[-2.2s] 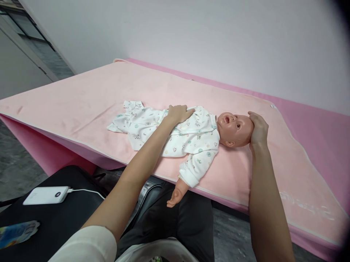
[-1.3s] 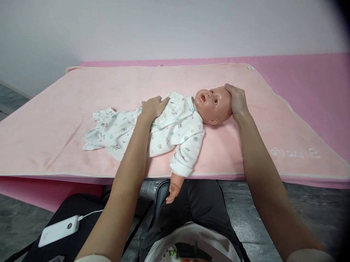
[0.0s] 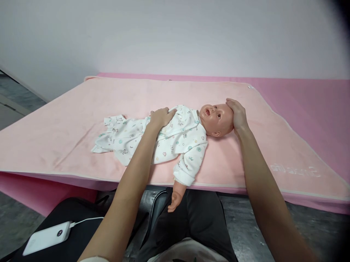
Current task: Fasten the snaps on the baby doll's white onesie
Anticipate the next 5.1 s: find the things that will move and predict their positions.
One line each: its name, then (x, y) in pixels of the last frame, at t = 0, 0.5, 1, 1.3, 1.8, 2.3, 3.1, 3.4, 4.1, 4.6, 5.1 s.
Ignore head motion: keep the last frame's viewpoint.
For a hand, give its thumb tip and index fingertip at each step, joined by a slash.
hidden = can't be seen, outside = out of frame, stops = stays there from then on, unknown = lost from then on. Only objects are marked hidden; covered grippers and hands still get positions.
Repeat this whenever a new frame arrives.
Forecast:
right hand: (229, 101)/(226, 100) (228, 102)/(223, 107) (229, 102)/(225, 99) (228, 102)/(222, 106) (228, 102)/(222, 106) (228, 101)/(222, 108) (228, 102)/(223, 108) (228, 102)/(222, 103) (229, 102)/(222, 104) (228, 102)/(225, 109) (228, 102)/(224, 107)

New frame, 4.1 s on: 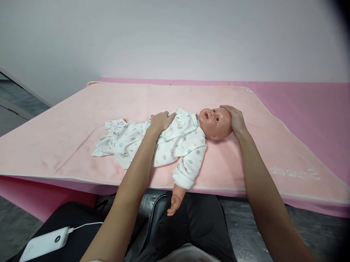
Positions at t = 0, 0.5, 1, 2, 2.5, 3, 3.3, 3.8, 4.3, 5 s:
glass thermometer with blue end: hidden hidden hidden hidden hidden hidden hidden (197, 29) (189, 103) (230, 154)
left hand: (176, 113)/(170, 120) (175, 113)/(170, 120) (175, 113)/(170, 120) (191, 129)/(187, 126) (174, 109)/(171, 114) (171, 107)/(170, 111) (174, 105)/(173, 112) (194, 119)/(191, 123) (196, 127)/(197, 124) (188, 118)/(189, 116)
right hand: (227, 106)/(221, 108) (226, 106)/(224, 113) (226, 106)/(222, 111) (224, 107)/(219, 109) (225, 109)/(219, 110) (184, 116)/(184, 118) (190, 108)/(187, 112) (241, 26)/(229, 35) (219, 84)/(214, 90) (202, 138)/(196, 131)

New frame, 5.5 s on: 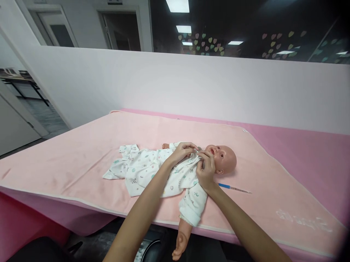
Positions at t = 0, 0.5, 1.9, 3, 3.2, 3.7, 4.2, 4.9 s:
left hand: (196, 151)/(199, 151) (199, 154)/(202, 151) (195, 156)/(200, 154) (196, 161)/(196, 161) (196, 161)/(197, 160) (195, 159)/(201, 157) (195, 161)/(201, 156) (194, 162)/(202, 155)

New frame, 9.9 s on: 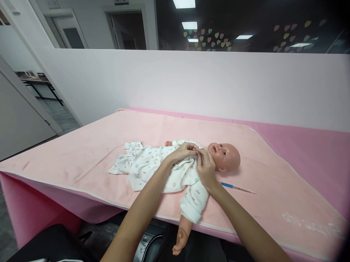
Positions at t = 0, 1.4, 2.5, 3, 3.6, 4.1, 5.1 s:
right hand: (200, 156)/(196, 150) (199, 157)/(194, 149) (200, 156)/(195, 151) (201, 157)/(196, 151) (203, 157)/(198, 151) (203, 157)/(197, 152) (218, 145)/(217, 145)

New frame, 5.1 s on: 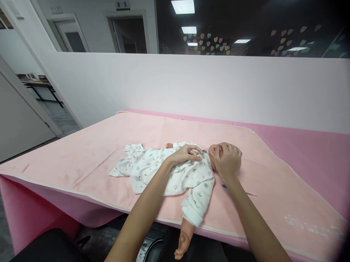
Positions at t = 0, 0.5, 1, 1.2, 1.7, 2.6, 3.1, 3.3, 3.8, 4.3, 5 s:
left hand: (203, 160)/(204, 156) (195, 167)/(199, 161) (194, 160)/(197, 154) (194, 161)/(197, 154) (194, 161)/(198, 158) (182, 167)/(191, 158) (189, 156)/(188, 158) (189, 157)/(189, 157) (186, 164)/(187, 163) (188, 160)/(189, 163) (185, 164)/(190, 163)
right hand: (219, 147)/(218, 147) (219, 148)/(217, 149) (218, 148)/(217, 149) (218, 148)/(217, 149) (219, 148)/(217, 149) (219, 148)/(218, 150) (192, 164)/(188, 160) (194, 165)/(188, 159) (190, 165)/(188, 165) (190, 164)/(190, 164) (215, 156)/(212, 154)

